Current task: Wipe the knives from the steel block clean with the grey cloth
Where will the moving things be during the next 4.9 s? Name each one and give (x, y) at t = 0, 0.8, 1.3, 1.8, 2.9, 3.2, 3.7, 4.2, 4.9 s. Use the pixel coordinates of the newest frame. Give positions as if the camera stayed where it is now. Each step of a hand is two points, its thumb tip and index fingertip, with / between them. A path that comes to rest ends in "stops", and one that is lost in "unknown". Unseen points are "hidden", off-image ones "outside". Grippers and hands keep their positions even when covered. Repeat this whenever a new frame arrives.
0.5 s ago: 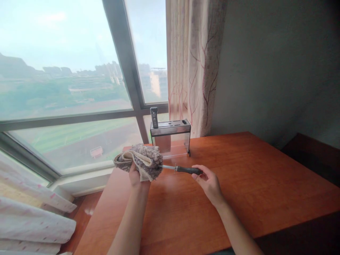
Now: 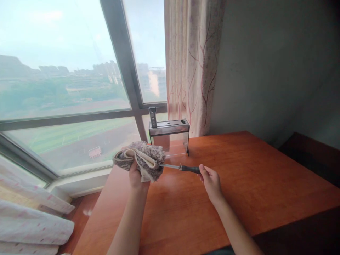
grey fluffy cloth: (142, 159) (144, 160) (149, 163) (139, 161) (156, 161) (155, 161) (156, 161) (158, 162) (135, 162)
black-handled sharpening steel: (179, 167) (186, 164) (191, 166) (181, 169) (174, 177) (172, 178) (177, 171) (174, 178) (170, 179)
left hand: (137, 156)/(140, 150) (142, 155)/(140, 154) (145, 156)/(143, 153) (131, 158)/(135, 155) (152, 157)/(156, 154) (147, 158)/(153, 153) (150, 159)/(155, 155) (153, 159)/(157, 157) (128, 156)/(133, 149)
right hand: (201, 166)/(200, 177) (207, 166)/(204, 164) (212, 162)/(207, 168) (199, 167)/(195, 173) (182, 187)/(181, 192) (182, 188)/(182, 188) (192, 179)/(188, 187) (183, 186)/(185, 194) (182, 189)/(179, 186)

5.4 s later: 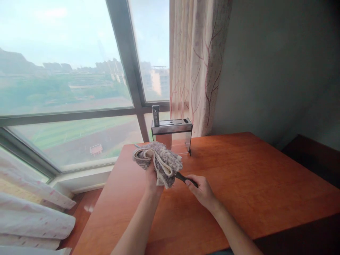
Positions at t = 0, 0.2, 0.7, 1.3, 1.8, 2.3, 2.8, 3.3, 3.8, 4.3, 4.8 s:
grey fluffy cloth: (159, 161) (166, 162) (150, 159) (150, 158) (156, 158) (141, 158) (143, 157) (140, 156) (158, 159) (171, 161) (162, 160)
black-handled sharpening steel: (177, 174) (182, 175) (176, 173) (181, 169) (180, 167) (181, 167) (178, 171) (177, 169) (178, 173) (185, 170) (183, 166)
left hand: (156, 156)/(159, 154) (162, 158)/(166, 154) (147, 154)/(147, 153) (145, 154)/(148, 152) (152, 154)/(152, 151) (134, 153)/(139, 149) (139, 154)/(144, 149) (134, 153)/(138, 148) (154, 156)/(160, 153) (171, 161)/(170, 158) (160, 156)/(159, 154)
right hand: (186, 181)/(182, 182) (188, 179)/(184, 181) (188, 185)/(185, 179) (194, 175)/(192, 173) (192, 176)/(190, 170) (195, 175)/(194, 169) (197, 173)/(197, 188) (194, 176)/(191, 173) (195, 172)/(190, 189) (189, 177)/(187, 174) (196, 175)/(194, 168)

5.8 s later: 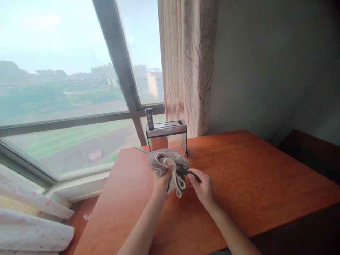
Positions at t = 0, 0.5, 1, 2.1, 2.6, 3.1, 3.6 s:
grey fluffy cloth: (169, 166) (163, 165) (157, 164) (165, 165) (156, 162) (170, 168) (138, 165)
black-handled sharpening steel: (182, 171) (183, 172) (178, 170) (186, 166) (181, 169) (184, 175) (173, 176)
right hand: (190, 175)/(187, 173) (189, 180)/(186, 172) (191, 177)/(188, 173) (197, 174)/(193, 167) (193, 175)/(193, 171) (187, 179)/(185, 175) (187, 181)/(183, 179)

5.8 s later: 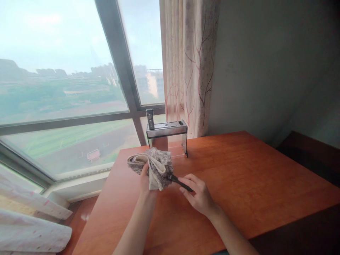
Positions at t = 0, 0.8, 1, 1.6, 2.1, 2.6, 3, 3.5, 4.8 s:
grey fluffy cloth: (153, 166) (173, 164) (175, 162) (191, 154) (190, 157) (188, 156) (191, 159) (194, 160) (187, 164)
black-handled sharpening steel: (172, 178) (198, 175) (202, 168) (213, 151) (209, 150) (196, 135) (206, 139) (198, 134) (202, 140)
left hand: (150, 162)/(152, 159) (173, 167)/(172, 161) (180, 170)/(177, 162) (175, 171)/(169, 158) (174, 172)/(176, 175) (182, 174)/(180, 181) (185, 177)/(183, 185) (180, 170)/(183, 176) (182, 176)/(180, 183)
right hand: (183, 188)/(177, 180) (176, 182)/(175, 169) (184, 170)/(183, 160) (199, 155)/(199, 150) (199, 156)/(199, 151) (205, 161)/(197, 153) (198, 162)/(196, 157) (204, 158)/(199, 158) (188, 165)/(188, 159)

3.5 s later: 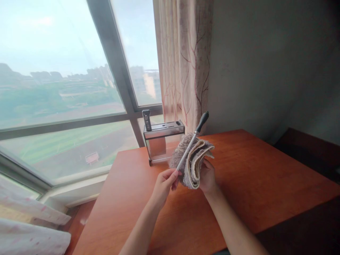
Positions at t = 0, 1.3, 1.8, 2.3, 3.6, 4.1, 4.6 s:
grey fluffy cloth: (192, 160) (184, 165) (196, 161) (191, 164) (200, 164) (188, 166) (198, 160)
black-handled sharpening steel: (195, 134) (200, 140) (209, 143) (205, 140) (212, 145) (204, 141) (212, 145)
left hand: (178, 171)/(181, 177) (180, 177)/(178, 184) (186, 179)/(186, 188) (185, 182)/(183, 187) (187, 183)/(185, 195) (184, 178)/(181, 182) (187, 182)/(185, 189)
right hand: (202, 158)/(197, 158) (186, 166)/(186, 160) (201, 155)/(196, 154) (193, 159)/(192, 155) (208, 154)/(198, 152) (189, 163)/(190, 159) (205, 153)/(201, 149)

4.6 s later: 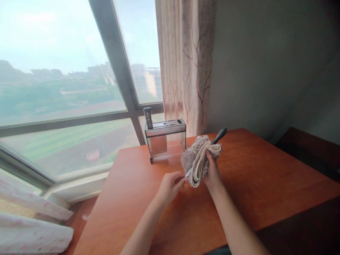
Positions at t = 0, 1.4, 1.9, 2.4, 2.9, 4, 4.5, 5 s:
grey fluffy cloth: (199, 159) (202, 159) (198, 158) (201, 154) (202, 155) hidden (199, 166) (198, 163)
black-handled sharpening steel: (214, 143) (211, 139) (207, 139) (201, 142) (200, 143) (203, 153) (203, 156) (203, 153)
left hand: (188, 180)/(186, 186) (185, 175)/(188, 183) (188, 177)/(186, 184) (183, 173)/(183, 183) stops
right hand: (207, 151)/(202, 147) (219, 150)/(199, 146) (206, 151)/(202, 149) (198, 156)/(202, 153) (200, 156)/(204, 151) unknown

